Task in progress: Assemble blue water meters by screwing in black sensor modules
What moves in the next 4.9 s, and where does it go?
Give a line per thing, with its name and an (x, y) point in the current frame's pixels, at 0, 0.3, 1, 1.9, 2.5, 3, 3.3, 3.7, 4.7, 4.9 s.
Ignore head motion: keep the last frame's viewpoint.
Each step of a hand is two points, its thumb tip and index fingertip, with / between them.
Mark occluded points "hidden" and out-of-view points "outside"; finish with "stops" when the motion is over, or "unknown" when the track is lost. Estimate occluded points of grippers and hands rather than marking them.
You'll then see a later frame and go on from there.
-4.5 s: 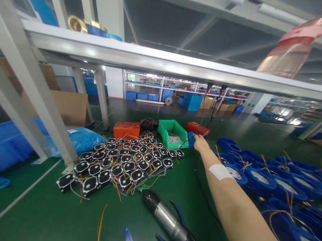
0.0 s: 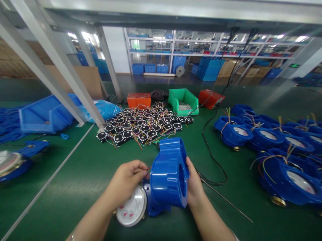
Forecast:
blue plastic meter housing: (170, 174) (161, 173) (152, 173) (149, 171) (147, 171) (144, 170) (140, 175) (140, 183) (143, 194) (150, 201)
water meter body with white dial: (138, 203) (137, 207) (136, 209) (135, 207) (135, 207) (131, 206) (131, 206) (131, 206) (130, 200) (140, 213)
left hand: (147, 172)/(149, 173) (147, 178)/(149, 182) (147, 177)/(142, 179) (145, 172)/(139, 176) (146, 168)/(140, 176) (139, 168)/(138, 170) (122, 159)/(130, 154) (126, 184)/(134, 164) (126, 193)/(134, 175) (132, 204)/(136, 185)
right hand: (182, 157)/(170, 156) (180, 158)/(169, 155) (173, 162)/(164, 159) (172, 162)/(162, 161) (171, 163)/(160, 165) (169, 168)/(162, 165) (164, 168)/(161, 167) (162, 166)/(165, 154) (160, 161)/(161, 167) (159, 159)/(161, 164)

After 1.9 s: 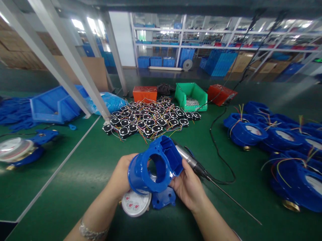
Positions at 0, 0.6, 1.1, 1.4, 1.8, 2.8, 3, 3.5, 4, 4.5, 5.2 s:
blue plastic meter housing: (155, 166) (153, 166) (150, 165) (146, 169) (147, 177) (148, 187) (155, 195) (163, 202) (165, 200) (164, 199) (169, 202)
water meter body with white dial: (141, 201) (141, 201) (138, 199) (138, 199) (138, 199) (136, 193) (146, 206) (158, 216) (159, 217) (159, 216) (171, 220)
left hand: (151, 167)/(145, 170) (152, 163)/(146, 170) (145, 162)/(144, 164) (129, 152)/(137, 148) (132, 177)/(141, 158) (132, 185)/(140, 169) (137, 197)/(142, 178) (151, 210)/(144, 176) (168, 194)/(162, 160) (166, 192)/(160, 160) (169, 192)/(153, 166)
right hand: (179, 158)/(168, 156) (178, 159)/(166, 160) (176, 164)/(168, 161) (172, 164)/(167, 162) (170, 162)/(172, 149) (166, 156)/(167, 162) (165, 154)/(167, 160) (182, 159)/(182, 157) (188, 191)/(183, 178) (184, 189)/(181, 173) (184, 179)/(179, 166)

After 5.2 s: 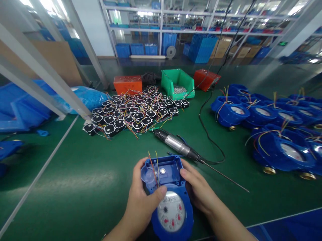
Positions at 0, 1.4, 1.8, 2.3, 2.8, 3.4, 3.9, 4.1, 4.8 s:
blue-handled cutting pliers: (183, 142) (183, 142) (181, 136) (191, 135) (198, 187) (193, 188) (161, 162) (157, 162) (156, 161)
silver and black electric screwdriver: (176, 144) (171, 146) (165, 147) stops
left hand: (166, 184)/(147, 160) (157, 189)/(155, 158) stops
right hand: (180, 168)/(173, 156) (184, 144)/(184, 143) (182, 138)/(185, 137) (195, 128)/(190, 125) (201, 177)/(197, 176) (199, 199)/(190, 177) (194, 174)/(187, 139) (178, 171)/(175, 141) (174, 170)/(174, 142)

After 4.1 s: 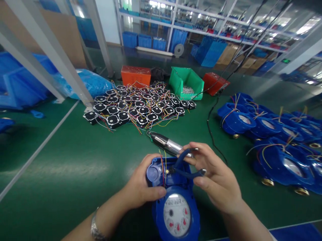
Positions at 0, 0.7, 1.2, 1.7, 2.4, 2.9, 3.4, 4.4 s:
blue-handled cutting pliers: (184, 167) (182, 166) (211, 130) (216, 148) stops
black sensor module with wires: hidden hidden hidden (183, 110) (199, 117) (207, 142) (183, 172) (176, 174)
left hand: (165, 191)/(161, 158) (166, 192)/(162, 159) (165, 190)/(162, 158) (164, 194)/(163, 158) (152, 183)/(152, 145) (181, 161)/(186, 162) (162, 224)/(163, 214) (155, 205)/(156, 208)
right hand: (194, 176)/(192, 144) (189, 174)/(189, 145) (202, 136)/(206, 121) (183, 117)/(183, 109) (197, 122)/(199, 112) (207, 154)/(210, 139) (192, 180)/(181, 170) (181, 181)/(172, 175)

